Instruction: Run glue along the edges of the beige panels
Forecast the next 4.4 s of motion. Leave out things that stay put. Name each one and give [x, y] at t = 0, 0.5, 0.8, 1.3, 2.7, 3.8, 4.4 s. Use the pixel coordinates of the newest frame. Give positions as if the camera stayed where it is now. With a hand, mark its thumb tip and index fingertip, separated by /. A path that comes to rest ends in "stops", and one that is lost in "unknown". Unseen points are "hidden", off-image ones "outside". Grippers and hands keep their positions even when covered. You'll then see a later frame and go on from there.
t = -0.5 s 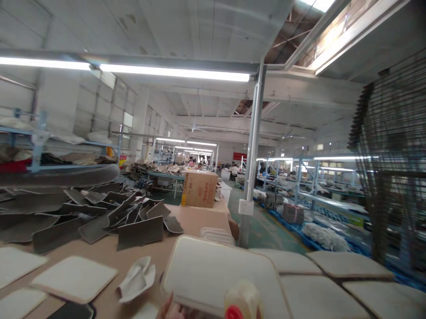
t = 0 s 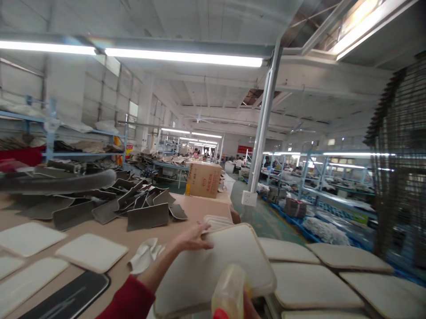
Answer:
glue squeeze bottle with red nozzle: hidden hidden [269, 262] [271, 275] [275, 288] [257, 291] [254, 295]
beige rounded panel: [213, 269] [179, 281] [157, 290] [152, 289] [159, 285] [166, 292] [163, 297]
left hand: [212, 247]/[212, 231] [182, 258]/[194, 245] [164, 266]/[182, 257] [159, 262]/[177, 257] [161, 256]/[176, 245] [166, 262]/[178, 248] [169, 259]/[179, 248]

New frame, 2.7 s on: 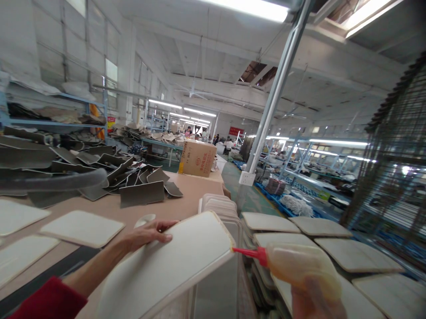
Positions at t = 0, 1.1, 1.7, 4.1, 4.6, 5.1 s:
glue squeeze bottle with red nozzle: [298, 268] [281, 271] [271, 272] [265, 258] [264, 266] [251, 260]
beige rounded panel: [172, 268] [178, 273] [176, 277] [176, 268] [174, 266] [176, 265]
left hand: [172, 240]/[185, 226] [177, 245]/[184, 228] [180, 241]/[186, 228] [177, 230]/[183, 218] [179, 228]/[180, 217] [181, 233]/[180, 221]
right hand: [302, 274]/[313, 263] [282, 274]/[291, 263] [274, 279]/[284, 269] [267, 262]/[277, 258] [267, 269]/[272, 260] [256, 264]/[259, 248]

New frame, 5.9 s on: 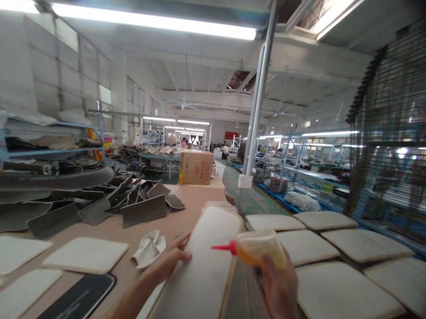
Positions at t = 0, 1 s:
glue squeeze bottle with red nozzle: [258, 249] [306, 260]
beige rounded panel: [200, 269] [224, 254]
left hand: [191, 258]/[193, 232] [215, 242]/[215, 221]
right hand: [264, 253]/[270, 241] [315, 270]/[331, 264]

